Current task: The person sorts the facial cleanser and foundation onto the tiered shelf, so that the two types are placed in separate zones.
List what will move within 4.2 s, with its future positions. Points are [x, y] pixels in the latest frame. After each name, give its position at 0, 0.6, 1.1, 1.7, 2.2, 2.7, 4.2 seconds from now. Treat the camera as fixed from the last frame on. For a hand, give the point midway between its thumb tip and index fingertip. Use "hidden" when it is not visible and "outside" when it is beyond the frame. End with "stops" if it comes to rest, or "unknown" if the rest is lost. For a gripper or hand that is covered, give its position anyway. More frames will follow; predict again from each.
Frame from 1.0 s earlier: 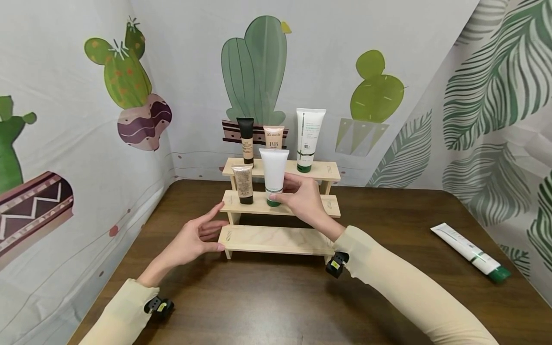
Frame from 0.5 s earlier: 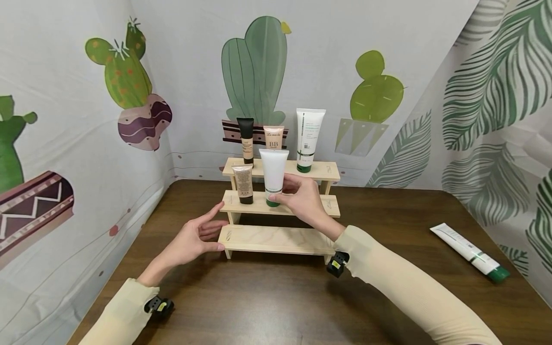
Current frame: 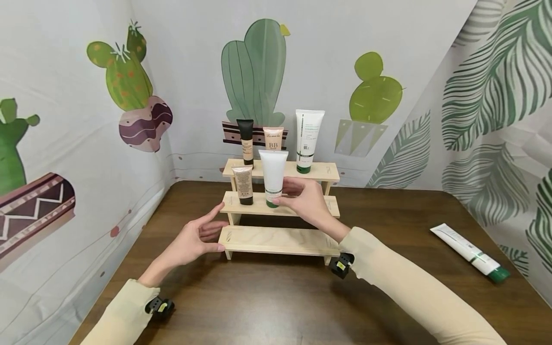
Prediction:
white cleanser tube with green cap: [469, 251] [469, 251] [469, 251] [469, 251] [469, 251] [471, 250] [450, 248]
right hand: [276, 190] [313, 200] [360, 211] [409, 226] [438, 233] [465, 243] [455, 250]

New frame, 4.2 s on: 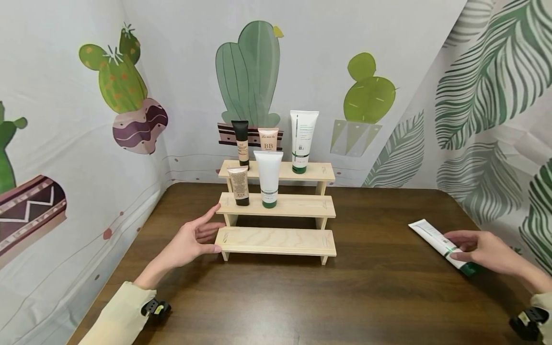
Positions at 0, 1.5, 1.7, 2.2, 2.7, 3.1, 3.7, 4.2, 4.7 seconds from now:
white cleanser tube with green cap: [442, 245] [415, 242] [414, 242] [414, 243] [412, 244] [404, 242] [384, 229] [367, 214] [349, 195]
right hand: [450, 248] [424, 244] [423, 245] [422, 248] [420, 251] [411, 249] [391, 237] [375, 225] [355, 206]

